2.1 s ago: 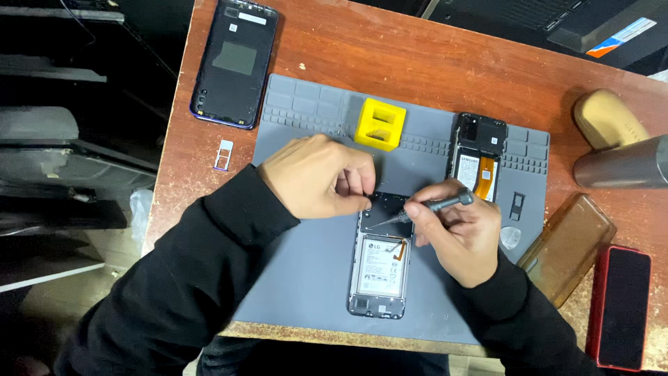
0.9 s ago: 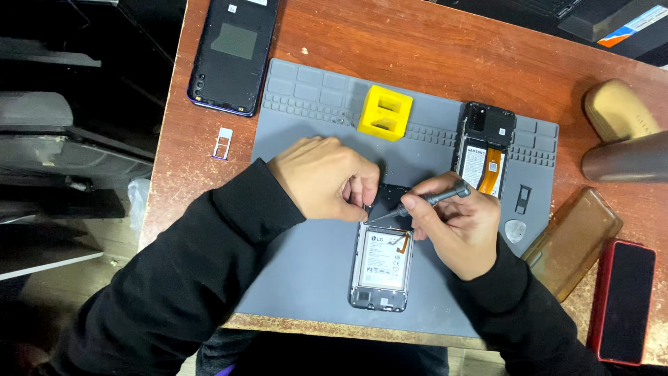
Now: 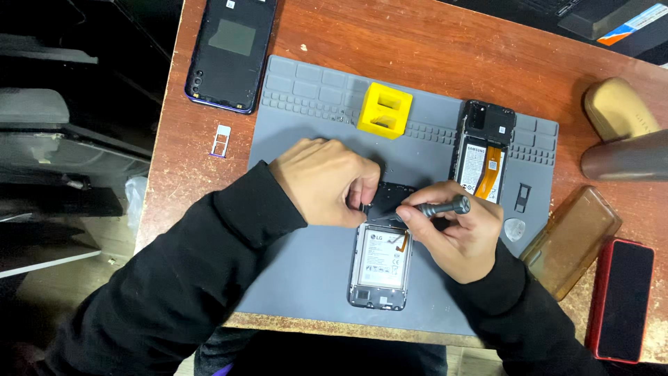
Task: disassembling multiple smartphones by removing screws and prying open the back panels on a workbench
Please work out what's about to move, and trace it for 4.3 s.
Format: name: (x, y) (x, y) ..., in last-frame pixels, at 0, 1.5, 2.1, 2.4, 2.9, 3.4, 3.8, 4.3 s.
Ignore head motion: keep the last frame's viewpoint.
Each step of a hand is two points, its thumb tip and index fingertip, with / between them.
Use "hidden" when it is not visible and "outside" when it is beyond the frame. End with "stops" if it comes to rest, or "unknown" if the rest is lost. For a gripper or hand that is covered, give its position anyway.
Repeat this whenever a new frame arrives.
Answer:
gray precision screwdriver: (424, 211) (417, 228) (416, 223) (413, 219) (407, 222) (404, 221) (399, 218) (403, 221)
left hand: (357, 217)/(360, 202) (358, 215)/(361, 199) (369, 222)/(380, 196) (392, 235)/(390, 204) (394, 239)/(388, 207) (387, 235)/(392, 207) (382, 233)/(394, 203) (390, 241)/(405, 200)
right hand: (405, 202)/(411, 200) (394, 218)/(399, 218) (389, 217)/(396, 211) (384, 217)/(396, 207) (388, 224)/(399, 204) (387, 222)/(383, 210) (394, 222)/(393, 207) (391, 225)/(398, 209)

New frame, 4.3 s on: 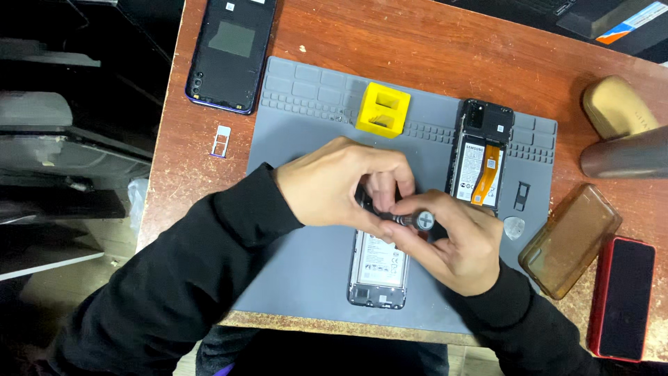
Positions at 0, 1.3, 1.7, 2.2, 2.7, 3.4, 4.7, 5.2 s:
gray precision screwdriver: (402, 219) (404, 218) (403, 218) (472, 170) (458, 161) (452, 162) (421, 177) (421, 178)
left hand: (388, 239)/(403, 198) (388, 233)/(400, 199) (393, 236)/(396, 202) (386, 175)/(399, 155) (374, 137)/(374, 126) (370, 149)/(368, 145) (360, 187)/(365, 177) (360, 188)/(364, 178)
right hand: (390, 223)/(396, 207) (387, 222)/(390, 208) (384, 224)/(393, 202) (457, 169)/(459, 166) (448, 162)/(447, 156) (441, 166)/(442, 159) (418, 180)/(408, 174) (416, 181)/(407, 173)

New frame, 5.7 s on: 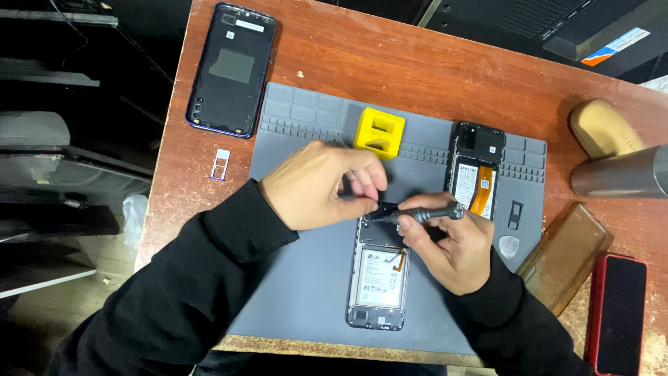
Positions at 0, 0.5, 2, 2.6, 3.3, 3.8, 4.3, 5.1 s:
gray precision screwdriver: (420, 214) (417, 221) (397, 215) (397, 219) (401, 218) (401, 221) stops
left hand: (372, 204)/(378, 195) (385, 232)/(392, 207) (385, 238)/(395, 200) (377, 230)/(394, 200) (396, 239)/(401, 199) (389, 236)/(408, 199) (391, 234)/(397, 203) (385, 234)/(406, 201)
right hand: (405, 217)/(405, 205) (396, 216)/(402, 208) (375, 216)/(383, 204) (373, 230)/(385, 210) (380, 222)/(391, 208) (382, 220)/(384, 212) (383, 225)/(395, 215) (380, 232)/(387, 210)

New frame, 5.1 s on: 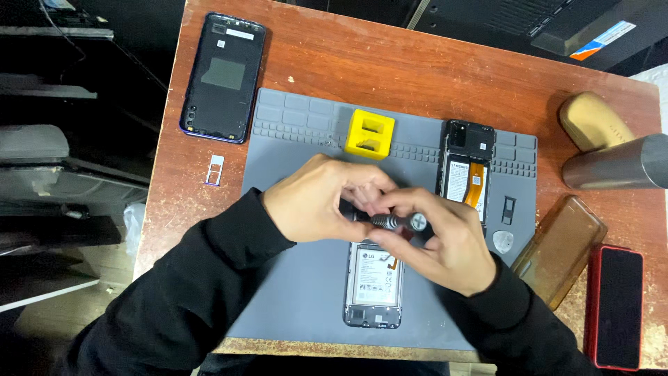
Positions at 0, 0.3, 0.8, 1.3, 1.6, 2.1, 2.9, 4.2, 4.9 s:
gray precision screwdriver: (394, 221) (429, 195) (431, 182) (431, 181) (430, 185) (428, 189) (427, 189) (426, 189) (430, 199)
left hand: (376, 232)/(395, 199) (366, 200)/(392, 183) (358, 173)/(368, 171) (358, 181)/(364, 179) (360, 184)/(366, 181) (366, 197)/(370, 191) (367, 199)/(369, 193) (370, 207)/(373, 200) (385, 205)/(395, 191)
right hand: (370, 231)/(377, 208) (415, 198)/(416, 189) (426, 181)/(421, 178) (428, 180)/(422, 176) (429, 179)/(419, 182) (429, 182)/(419, 184) (425, 182)/(416, 187) (423, 182)/(420, 188) (411, 200)/(419, 190)

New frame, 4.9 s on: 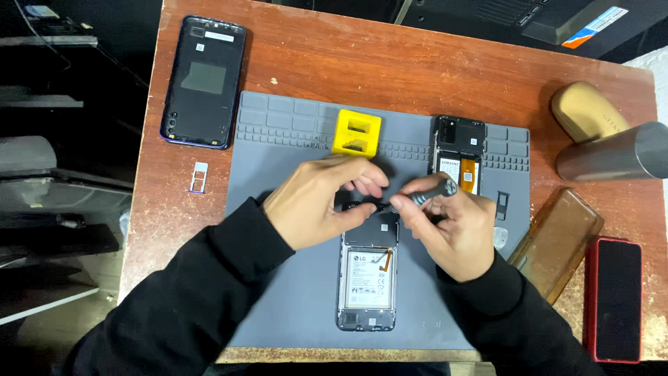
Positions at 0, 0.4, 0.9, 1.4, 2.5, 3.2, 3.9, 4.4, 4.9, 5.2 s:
gray precision screwdriver: (417, 198) (417, 188) (413, 206) (403, 202) (403, 211) (399, 207) (401, 212) (401, 210) (406, 206) (411, 203)
left hand: (371, 206)/(381, 192) (367, 202)/(376, 194) (383, 222)/(387, 197) (390, 221)/(393, 195) (389, 223)/(397, 191) (388, 223)/(394, 184) (385, 225)/(397, 184) (388, 221)/(402, 180) (368, 178)/(380, 147) (366, 178)/(377, 151)
right hand: (398, 200)/(406, 190) (412, 186)/(411, 190) (388, 206)/(398, 197) (392, 204)/(391, 194) (382, 214)/(394, 198) (381, 212)/(383, 198) (379, 219)/(392, 204) (382, 220)/(383, 201) (383, 210)/(382, 202) (391, 206)/(395, 194)

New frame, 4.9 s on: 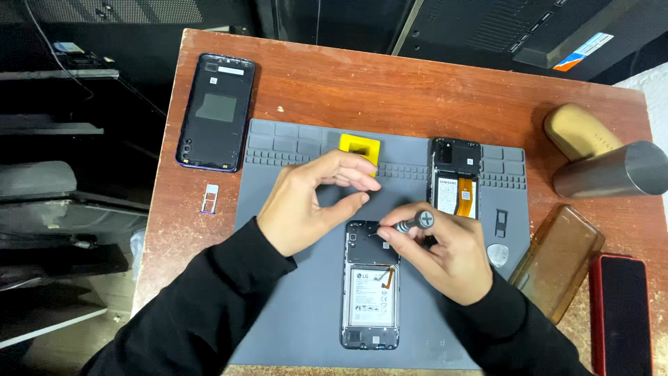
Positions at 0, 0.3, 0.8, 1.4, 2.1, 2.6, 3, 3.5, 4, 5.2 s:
gray precision screwdriver: (404, 226) (409, 223) (408, 223) (407, 226) (407, 231) (431, 214) (439, 203) (431, 198) (432, 196) (424, 197)
left hand: (368, 199)/(378, 170) (366, 199)/(376, 174) (367, 206)/(378, 189) (366, 209)/(375, 192) (367, 212)/(373, 195) (362, 196)/(363, 185) (356, 186)/(363, 175) (355, 184)/(360, 176) (356, 188)/(360, 183) (357, 195)/(361, 189)
right hand: (382, 229)/(381, 222) (391, 226)/(394, 214) (388, 230)/(386, 220) (385, 234)/(389, 224) (381, 237)/(397, 226) (404, 210)/(419, 238) (419, 195)/(423, 193) (411, 197)/(413, 194) (412, 196)/(415, 190) (408, 200)/(408, 193)

